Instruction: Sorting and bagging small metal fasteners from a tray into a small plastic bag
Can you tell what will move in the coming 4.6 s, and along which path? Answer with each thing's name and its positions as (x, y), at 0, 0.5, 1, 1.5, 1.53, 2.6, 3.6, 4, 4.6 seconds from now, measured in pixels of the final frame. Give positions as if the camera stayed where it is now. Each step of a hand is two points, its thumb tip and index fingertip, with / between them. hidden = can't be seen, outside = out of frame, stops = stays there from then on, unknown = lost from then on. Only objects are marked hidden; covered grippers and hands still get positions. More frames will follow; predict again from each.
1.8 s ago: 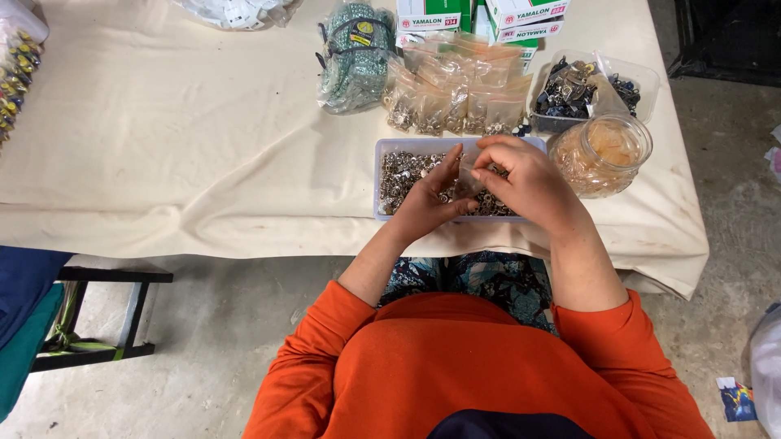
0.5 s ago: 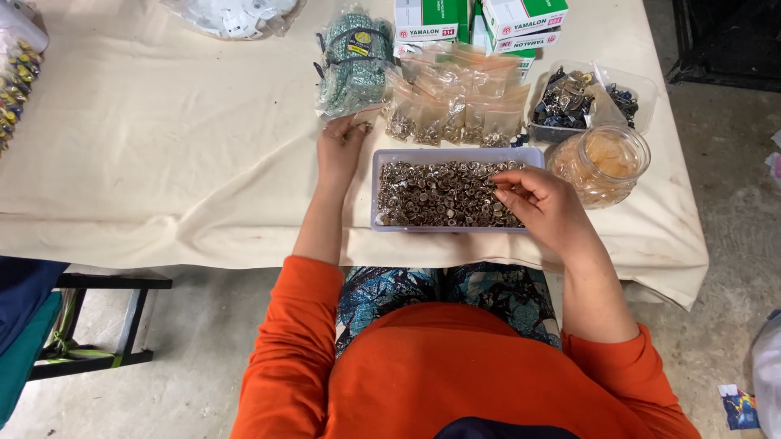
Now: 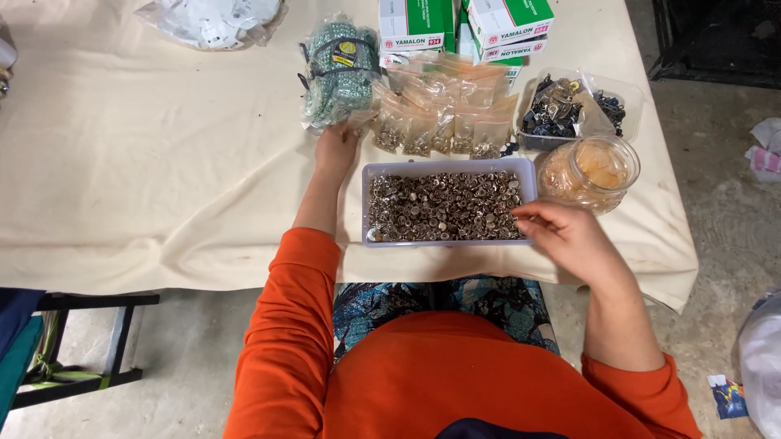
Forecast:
small clear zip bag of metal fasteners: (356, 123) (351, 122) (343, 130) (351, 138) stops
small clear zip bag: hidden hidden hidden (623, 153) (625, 152) (498, 210) (469, 234) (469, 265) (459, 279)
left hand: (356, 133)/(355, 131) (344, 136)/(345, 128) (339, 147)/(314, 131) (342, 132)/(335, 149) (341, 131)/(337, 145) (493, 248)/(504, 185) (473, 231)/(481, 219) (467, 272)/(488, 253) (453, 298)/(476, 276)
right hand: (521, 229)/(513, 218) (600, 163)/(606, 147) (595, 168)/(602, 157) (642, 146)/(653, 150) (644, 145)/(655, 150) (508, 184)/(507, 190) (477, 242)/(471, 232) (471, 277)/(457, 273) (467, 292)/(449, 282)

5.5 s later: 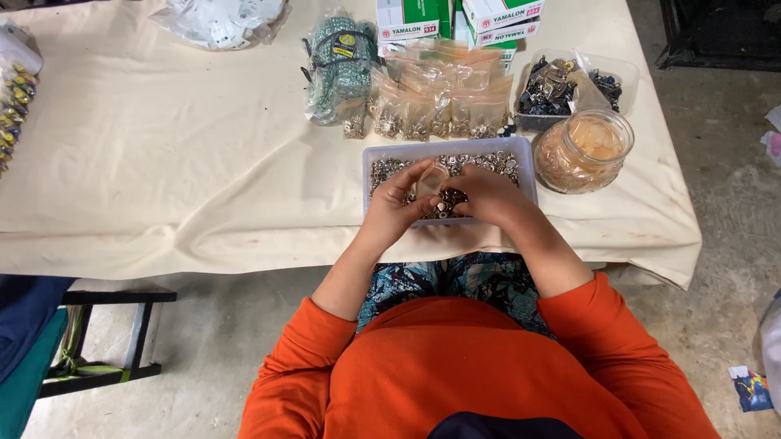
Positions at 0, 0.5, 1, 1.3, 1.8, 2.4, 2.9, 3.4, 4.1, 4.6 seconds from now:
left hand: (441, 203)/(432, 161) (448, 200)/(437, 163) (453, 198)/(443, 164) (455, 201)/(445, 168) (457, 203)/(450, 169) (451, 197)/(440, 164) (450, 195)/(438, 163) (445, 197)/(434, 164) (440, 196)/(429, 163) (437, 199)/(428, 166)
right hand: (455, 208)/(445, 186) (469, 183)/(466, 177) (462, 184)/(459, 178) (464, 179)/(458, 173) (458, 183)/(455, 178) (466, 190)/(458, 176) (465, 195)/(463, 191) (466, 199)/(464, 181) (467, 207)/(466, 194) (465, 199)/(463, 195)

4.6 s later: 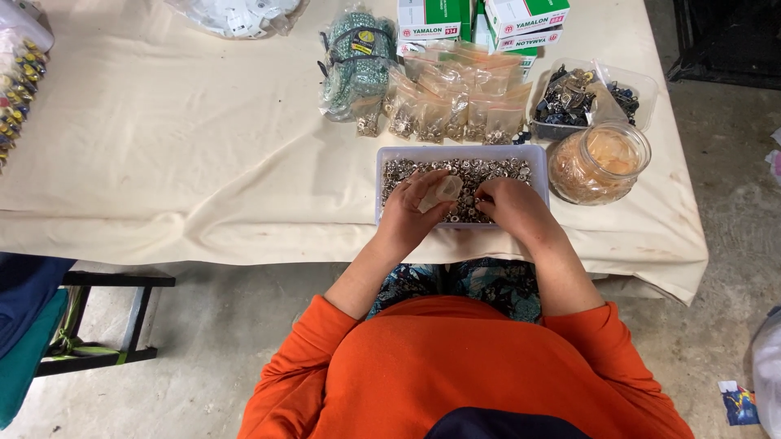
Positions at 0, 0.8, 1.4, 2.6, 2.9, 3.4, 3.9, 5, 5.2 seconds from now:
small clear zip bag: (442, 193) (450, 189) (454, 189) (448, 187) (448, 182) stops
left hand: (453, 204)/(446, 171) (463, 199)/(454, 166) (469, 199)/(461, 164) (465, 201)/(452, 166) (465, 195)/(451, 161) (467, 195)/(453, 163) (473, 199)/(459, 165) (467, 194)/(454, 166) (469, 195)/(455, 172)
right hand: (479, 204)/(477, 200) (487, 198)/(483, 190) (471, 182)/(464, 175) (479, 167)/(474, 161) (470, 212)/(469, 197) (490, 181)/(481, 177) (470, 169)/(462, 163) (478, 191)/(474, 187) (485, 178)/(480, 175)

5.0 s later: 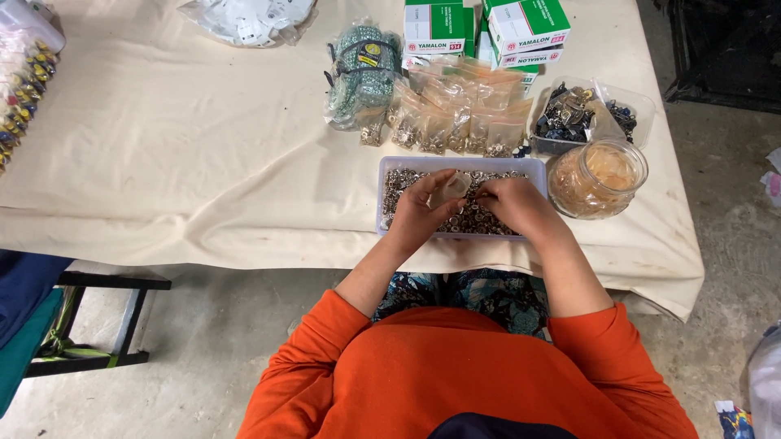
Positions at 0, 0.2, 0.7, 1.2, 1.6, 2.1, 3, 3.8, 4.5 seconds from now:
right hand: (479, 202)/(474, 197) (486, 189)/(480, 186) (471, 181)/(464, 173) (472, 186)/(466, 173) (469, 192)/(463, 174) (483, 204)/(484, 188) (484, 181)/(480, 175) (481, 183)/(477, 178) (487, 192)/(480, 186)

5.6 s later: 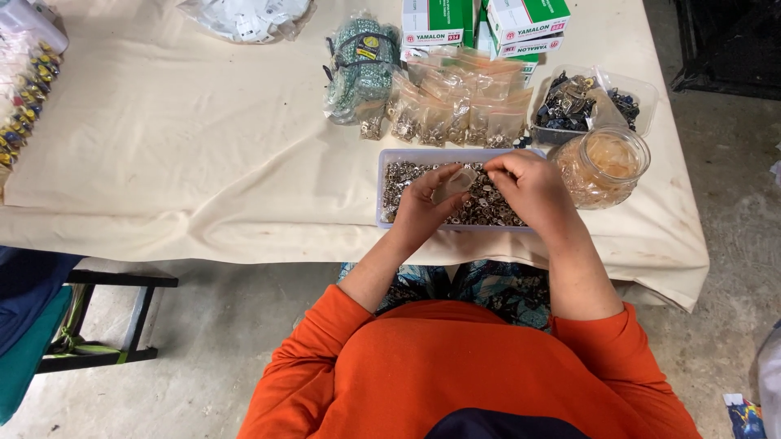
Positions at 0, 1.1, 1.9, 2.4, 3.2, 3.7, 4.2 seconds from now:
right hand: (491, 171)/(484, 167) (476, 171)/(470, 165) (501, 188)/(497, 173) (490, 188)/(481, 184) (479, 174)/(470, 167) (470, 173)/(463, 167) (466, 174)/(458, 169)

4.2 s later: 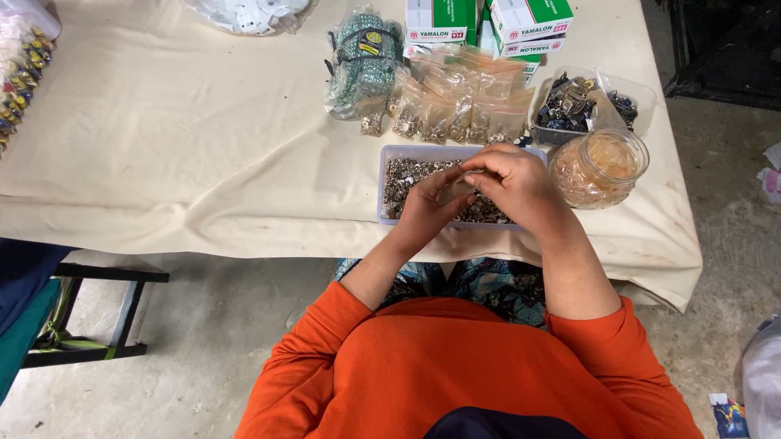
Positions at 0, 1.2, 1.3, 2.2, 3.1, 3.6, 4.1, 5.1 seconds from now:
right hand: (471, 170)/(463, 165) (495, 172)/(485, 166) (493, 170)/(485, 163) (485, 169)/(477, 166) (495, 167)/(488, 160) (486, 168)/(478, 163) (473, 172)/(464, 168) (492, 172)/(483, 165)

